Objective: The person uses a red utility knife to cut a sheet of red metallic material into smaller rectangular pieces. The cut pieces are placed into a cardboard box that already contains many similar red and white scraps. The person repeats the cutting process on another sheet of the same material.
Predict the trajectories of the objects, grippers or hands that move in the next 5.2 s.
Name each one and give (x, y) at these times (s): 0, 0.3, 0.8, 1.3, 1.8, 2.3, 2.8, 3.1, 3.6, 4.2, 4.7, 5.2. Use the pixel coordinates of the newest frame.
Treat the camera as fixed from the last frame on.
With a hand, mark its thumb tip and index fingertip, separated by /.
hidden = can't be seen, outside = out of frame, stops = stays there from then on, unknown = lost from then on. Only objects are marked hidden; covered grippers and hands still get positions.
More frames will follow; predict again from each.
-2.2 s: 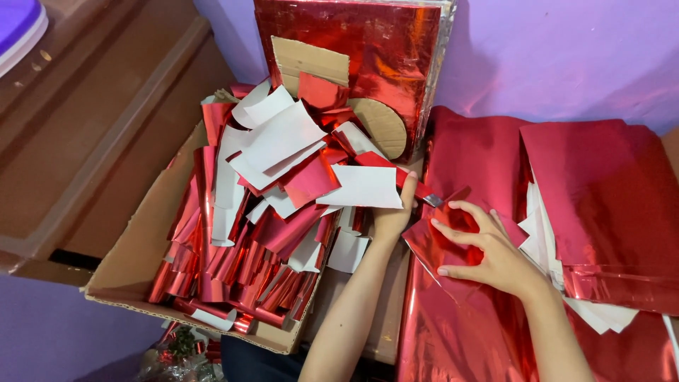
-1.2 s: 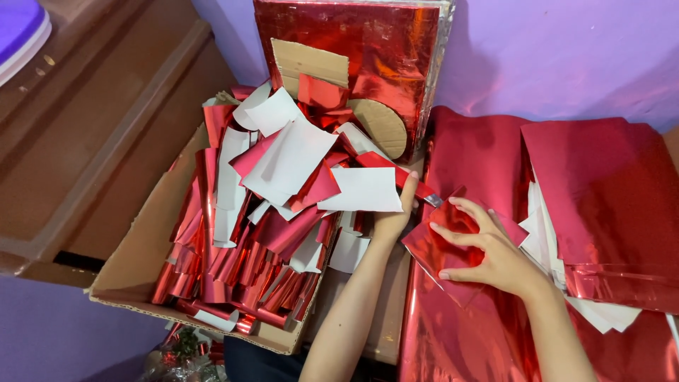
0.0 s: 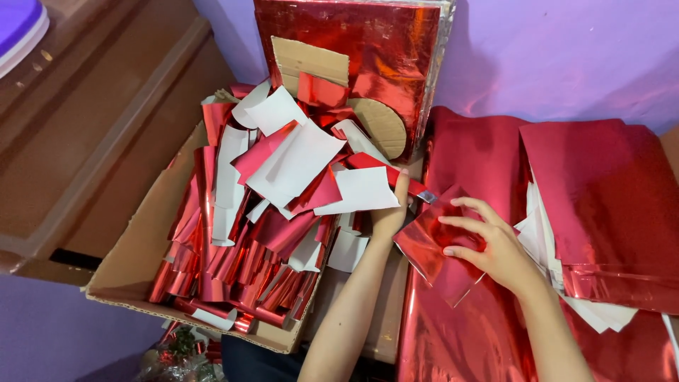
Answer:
red utility knife: (394, 176) (397, 176) (395, 176) (393, 177) (393, 177) (395, 178) (400, 178) (416, 191) stops
folded red foil sheet: (450, 246) (451, 251) (452, 253) (451, 254) (451, 255) (451, 256) (450, 258) stops
left hand: (411, 165)/(410, 183) (417, 169)/(413, 187) (414, 161)/(409, 180) (409, 160)/(405, 179) (411, 163)/(405, 175) (413, 168)/(407, 176) (416, 171)/(412, 184) (411, 169)/(410, 186) (410, 169)/(408, 182) (413, 164)/(410, 174) (412, 164)/(409, 171) (413, 158)/(410, 162)
right hand: (445, 255)/(438, 222) (444, 260)/(438, 227) (442, 268)/(435, 224) (441, 270)/(434, 224) (442, 271)/(433, 226) (440, 273)/(432, 228) (442, 275)/(433, 232) stops

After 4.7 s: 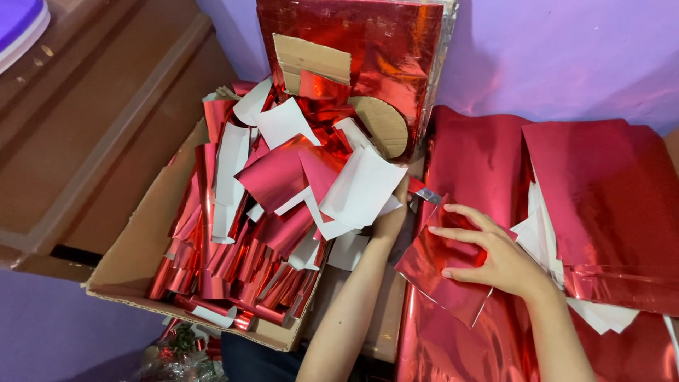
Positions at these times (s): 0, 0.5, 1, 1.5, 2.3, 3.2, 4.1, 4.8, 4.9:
red utility knife: (416, 187) (418, 185) (419, 184) (407, 164) (304, 89) (430, 186) (409, 170) (402, 166) (403, 166)
folded red foil sheet: (454, 261) (453, 261) (453, 261) (455, 246) (455, 241) (451, 258) (449, 300) (621, 197) (649, 213)
white-backed square foil piece: hidden hidden hidden (448, 291) (451, 292) (436, 300) (401, 315) (606, 124) (658, 148)
curled red and white foil scrap: (364, 189) (364, 189) (364, 189) (365, 205) (321, 178) (314, 173) stops
left hand: (413, 163)/(410, 170) (414, 158)/(411, 161) (415, 153)/(413, 153) (405, 156)/(405, 151) (289, 71)/(308, 76) (447, 199)/(457, 190) (427, 169)/(427, 157) (417, 164)/(416, 151) (418, 165)/(417, 152)
right hand: (444, 280)/(431, 234) (444, 280)/(432, 234) (443, 281)/(431, 235) (452, 256)/(448, 221) (457, 238)/(461, 219) (452, 251)/(471, 203) (450, 282)/(425, 226) (633, 205)/outside (662, 216)/outside

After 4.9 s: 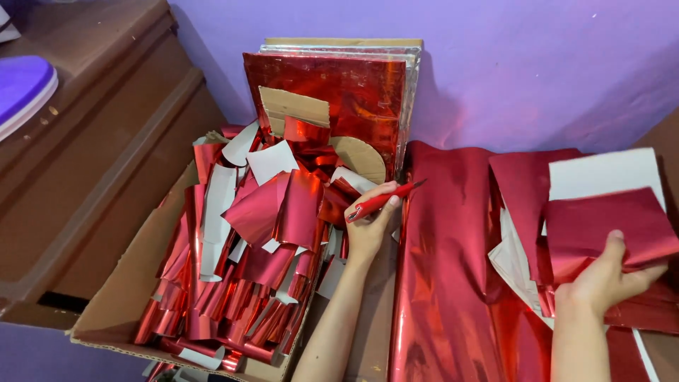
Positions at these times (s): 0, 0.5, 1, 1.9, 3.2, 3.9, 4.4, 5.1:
red utility knife: (383, 199) (397, 211) (402, 242) (400, 240) (398, 236) (396, 233) (389, 232) (420, 216)
folded red foil sheet: (608, 233) (617, 229) (460, 254) (462, 246) (457, 244) (453, 240) (450, 243) (447, 248)
white-backed square foil piece: (605, 175) (564, 204) (589, 220) stops
left hand: (396, 198)/(394, 186) (381, 192)/(395, 196) (434, 240)/(443, 214) (439, 243)/(436, 225) (435, 234)/(425, 233) (432, 231)/(423, 230) (411, 201)/(407, 211) (424, 220)/(419, 213)
right hand: (618, 235)/(667, 269) (629, 239)/(669, 243) (461, 258)/(468, 228) (461, 241)/(474, 234) (484, 231)/(486, 220) (473, 238)/(483, 233) (465, 248)/(467, 232) (448, 259)/(451, 250)

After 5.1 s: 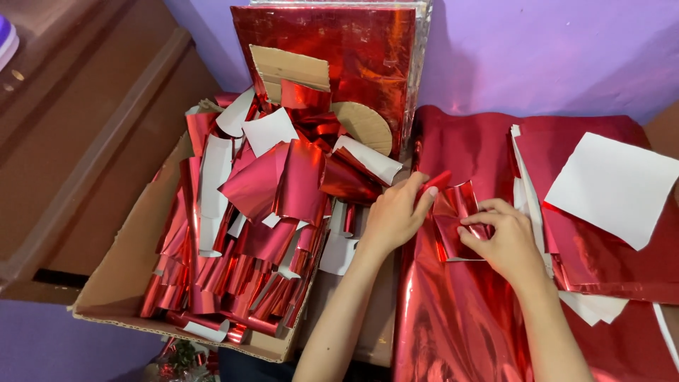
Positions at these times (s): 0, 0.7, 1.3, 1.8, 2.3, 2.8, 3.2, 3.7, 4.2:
red utility knife: (430, 188) (426, 226) (420, 207) (420, 212) (391, 235) (388, 255) (388, 237) (390, 201) (390, 237)
left hand: (433, 192)/(428, 185) (424, 233)/(421, 221) (423, 216)/(422, 198) (422, 217)/(424, 202) (422, 247)/(424, 232) (420, 266)/(428, 249) (416, 241)/(423, 223) (415, 203)/(425, 185) (420, 243)/(433, 225)
right hand: (459, 233)/(463, 223) (466, 239)/(458, 237) (455, 245)/(453, 237) (454, 244)/(452, 236) (457, 244)/(453, 237) (455, 252)/(451, 236) stops

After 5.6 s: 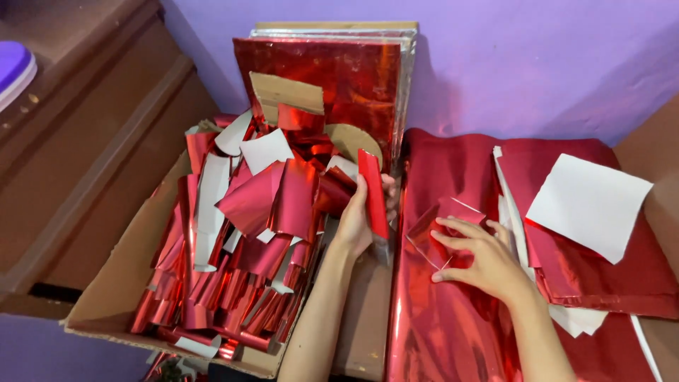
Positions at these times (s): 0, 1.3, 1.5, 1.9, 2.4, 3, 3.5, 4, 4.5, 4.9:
left hand: (360, 174)/(394, 180) (386, 192)/(358, 177) (393, 195)/(368, 179) (384, 193)/(368, 192) (387, 193)/(372, 192) (383, 193)/(368, 191) (384, 192)/(368, 191) (374, 187)/(372, 191) (379, 188)/(376, 192) (384, 190)/(380, 197)
right hand: (434, 280)/(431, 237) (433, 250)/(441, 228) (434, 250)/(443, 232) (432, 253)/(436, 222) (433, 254)/(429, 228) (435, 255)/(421, 232) stops

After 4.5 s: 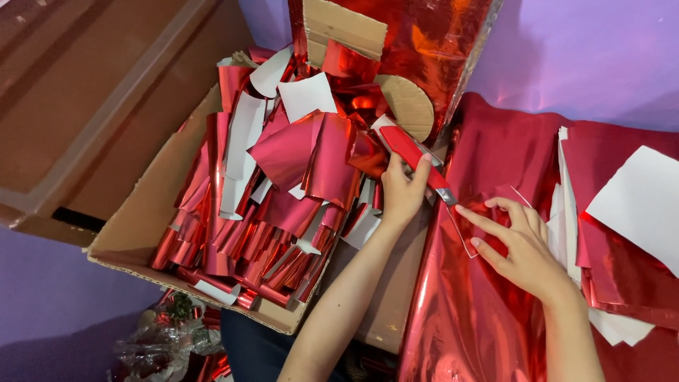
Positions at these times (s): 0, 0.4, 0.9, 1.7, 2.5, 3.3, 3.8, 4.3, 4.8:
right hand: (477, 242)/(461, 208) (476, 242)/(460, 210) (473, 244)/(458, 212) (471, 246)/(454, 215) (472, 249)/(453, 220) stops

